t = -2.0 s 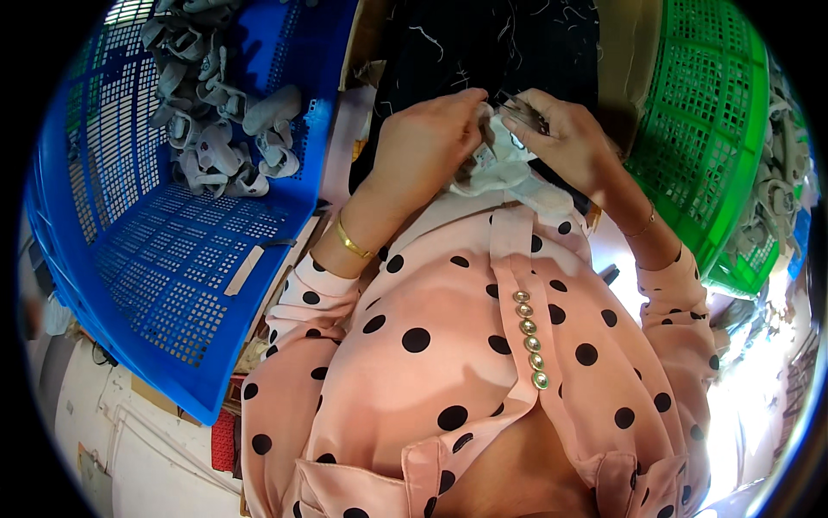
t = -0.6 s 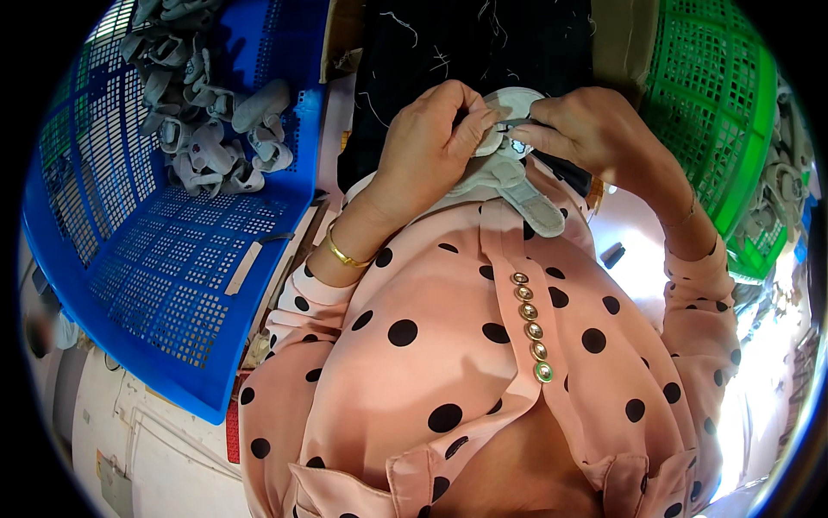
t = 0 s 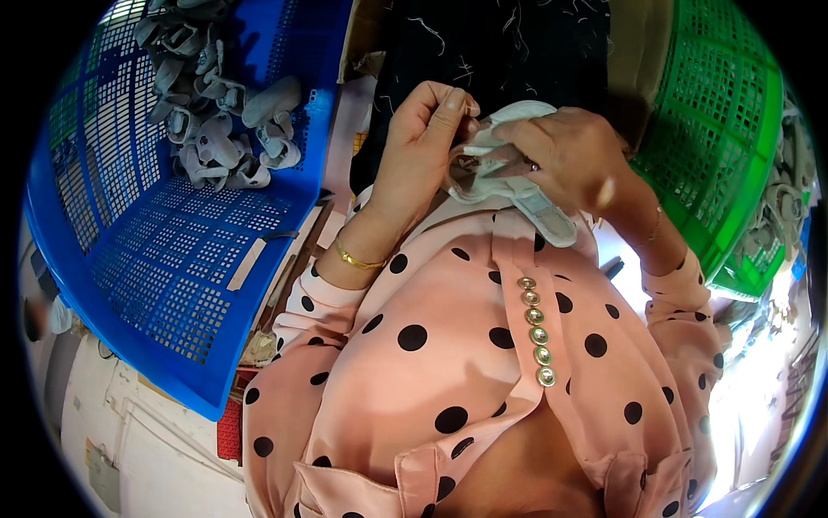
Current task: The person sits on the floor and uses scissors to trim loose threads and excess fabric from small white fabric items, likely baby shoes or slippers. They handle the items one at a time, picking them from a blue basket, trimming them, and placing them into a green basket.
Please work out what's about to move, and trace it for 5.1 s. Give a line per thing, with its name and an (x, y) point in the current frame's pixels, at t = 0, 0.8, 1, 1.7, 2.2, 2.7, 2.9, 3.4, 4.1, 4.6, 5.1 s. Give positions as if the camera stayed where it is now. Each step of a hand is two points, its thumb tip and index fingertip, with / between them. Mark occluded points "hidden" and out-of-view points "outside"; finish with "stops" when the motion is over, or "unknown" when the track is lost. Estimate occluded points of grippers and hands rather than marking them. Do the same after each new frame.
white baby shoe upper with tractor print: (505, 153) (534, 84) (526, 126) (525, 152) (524, 155) (519, 151) (543, 139) (536, 116) (534, 118) (528, 152) (526, 157)
small metal thread scissors: (507, 150) (641, 108) (598, 113) (590, 107) (586, 101) (584, 107) (611, 93) (593, 113) (603, 89) (597, 135) (587, 109)
left hand: (459, 89)/(466, 111) (486, 109)/(496, 93) (480, 125)/(499, 117) (525, 121)/(548, 107) (532, 131)/(537, 122) (515, 120)/(535, 109) (521, 107)/(558, 88) (487, 100)/(513, 78) (530, 82)/(519, 71) (527, 121)/(526, 107) (520, 142)/(509, 139)
right hand: (512, 175)/(515, 138) (601, 101)/(596, 113) (571, 118)/(586, 100) (584, 118)/(589, 136) (577, 119)/(574, 132) (577, 120)/(593, 131) (592, 103)/(607, 105) (565, 112)/(573, 135) (577, 98)/(565, 120) (577, 146)/(568, 166) (574, 121)/(590, 113)

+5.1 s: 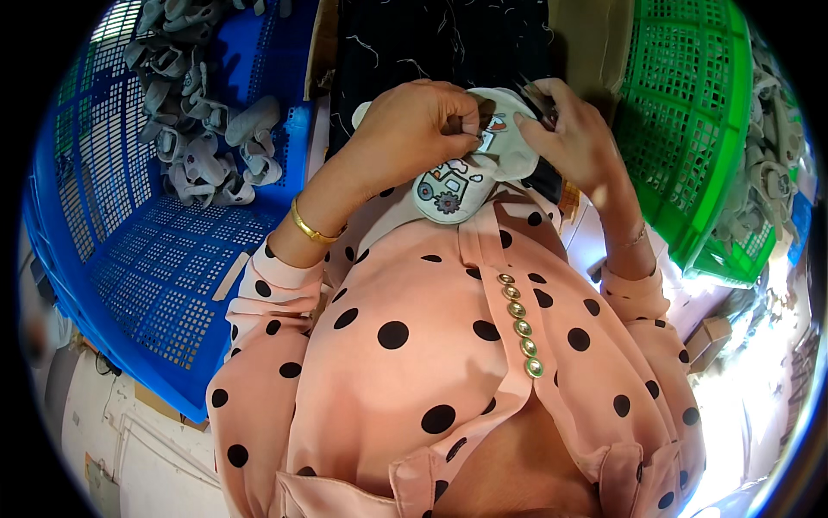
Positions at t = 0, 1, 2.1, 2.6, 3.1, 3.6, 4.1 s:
white baby shoe upper with tractor print: (476, 155) (492, 153) (462, 143) (467, 140) (471, 141) (473, 145) (486, 149)
small metal thread scissors: (537, 102) (543, 101) (516, 100) (499, 92) (502, 93) (505, 95) (520, 92)
left hand: (468, 141)/(456, 139) (481, 125)/(478, 120) (469, 107)/(471, 99) (468, 111)/(470, 99) (475, 113)/(479, 100) (480, 113)/(486, 100) (487, 121)/(483, 113)
right hand: (522, 115)/(542, 107) (530, 110)/(534, 101) (525, 113)/(563, 105) (537, 103)/(548, 99) (559, 107)/(553, 107) (562, 114)/(553, 115) (520, 104)/(537, 99)

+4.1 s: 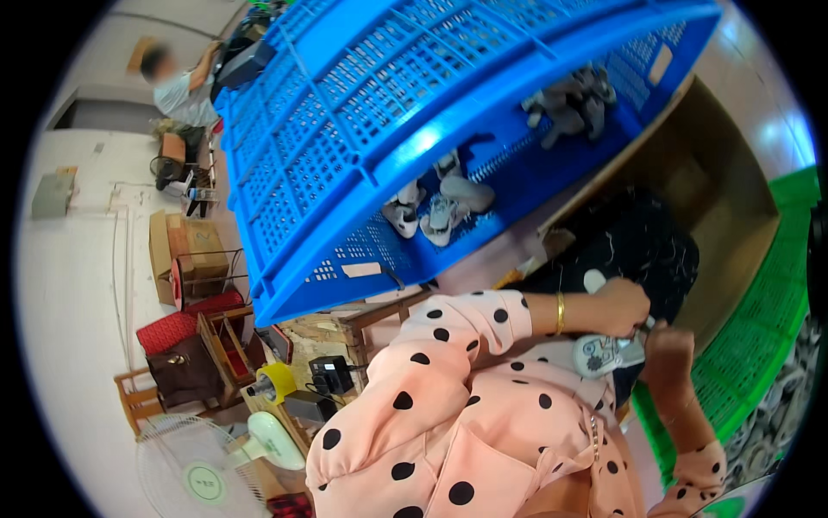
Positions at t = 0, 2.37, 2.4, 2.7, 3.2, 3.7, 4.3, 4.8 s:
white baby shoe upper with tractor print: (613, 350) (618, 344) (618, 344) (617, 346) (612, 345) (611, 343) (614, 348) (631, 339)
small metal thread scissors: (651, 329) (652, 326) (651, 327) (649, 328) (646, 327) (646, 326) (652, 338) (661, 364)
left hand: (627, 334)/(627, 328) (631, 325)/(634, 321) (631, 325)/(634, 321) (631, 327)/(634, 323) (625, 325)/(627, 321) (624, 322)/(627, 321) (627, 327)/(628, 323) (642, 259)/(667, 256)
right hand: (645, 336)/(657, 339) (665, 363)/(666, 357) (665, 363)/(666, 358) (662, 363)/(661, 358) (661, 359)/(659, 358) (662, 354)/(663, 354) (646, 355)/(665, 361) (651, 360)/(648, 369)

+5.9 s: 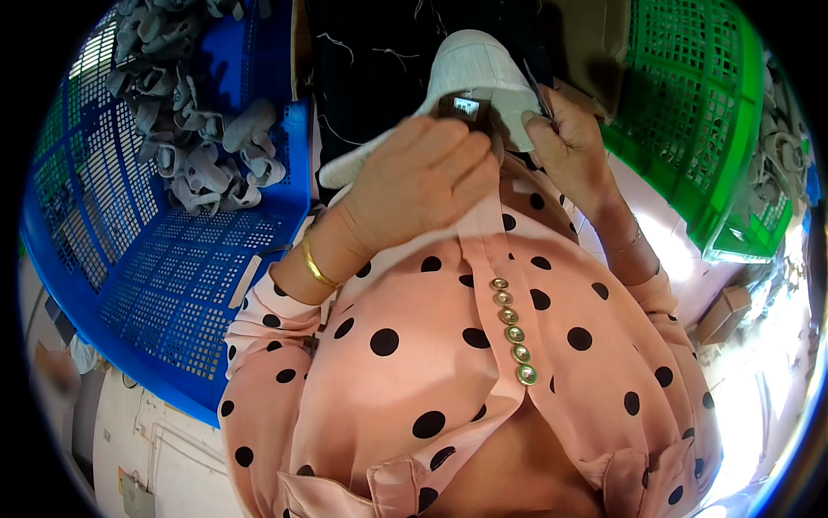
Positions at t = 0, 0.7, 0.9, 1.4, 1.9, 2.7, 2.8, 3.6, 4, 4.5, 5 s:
white baby shoe upper with tractor print: (474, 101) (482, 107) (481, 107) (487, 103) stops
small metal thread scissors: (540, 96) (557, 120) (558, 129) (518, 126) (511, 125) (535, 130) (534, 130) (537, 138) (535, 141) (532, 136) (528, 137)
right hand: (525, 119)/(515, 107) (530, 118)/(542, 116) (529, 142)/(559, 126) (521, 150)/(537, 137) (524, 131)/(532, 125) (534, 140)/(574, 151) (531, 139)/(574, 149) (534, 147)/(576, 160) (532, 148)/(576, 166) (527, 153)/(568, 164) (521, 150)/(563, 162)

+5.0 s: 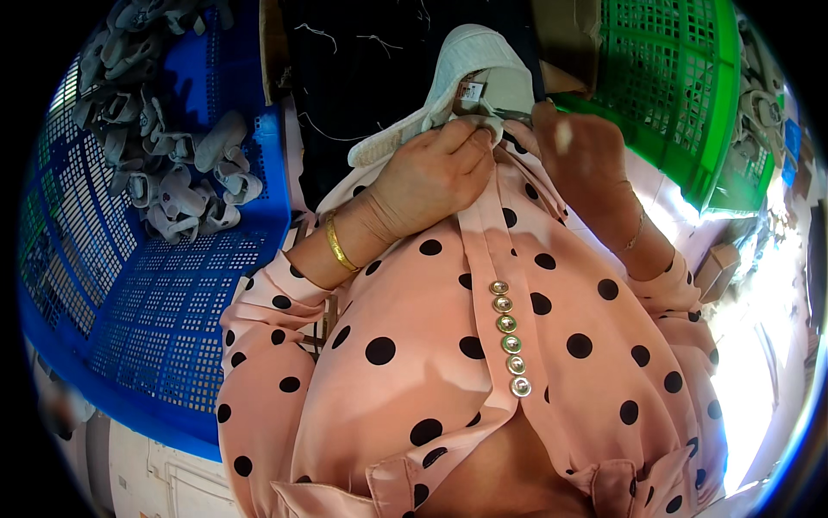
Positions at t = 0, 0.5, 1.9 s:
white baby shoe upper with tractor print: (476, 89) (474, 88) (501, 76)
small metal thread scissors: (517, 117) (517, 116) (574, 84)
left hand: (470, 166)/(480, 148) (467, 165)/(477, 147) (484, 60)/(479, 63)
right hand: (511, 130)/(555, 138) (507, 129)/(555, 141) (539, 79)/(529, 77)

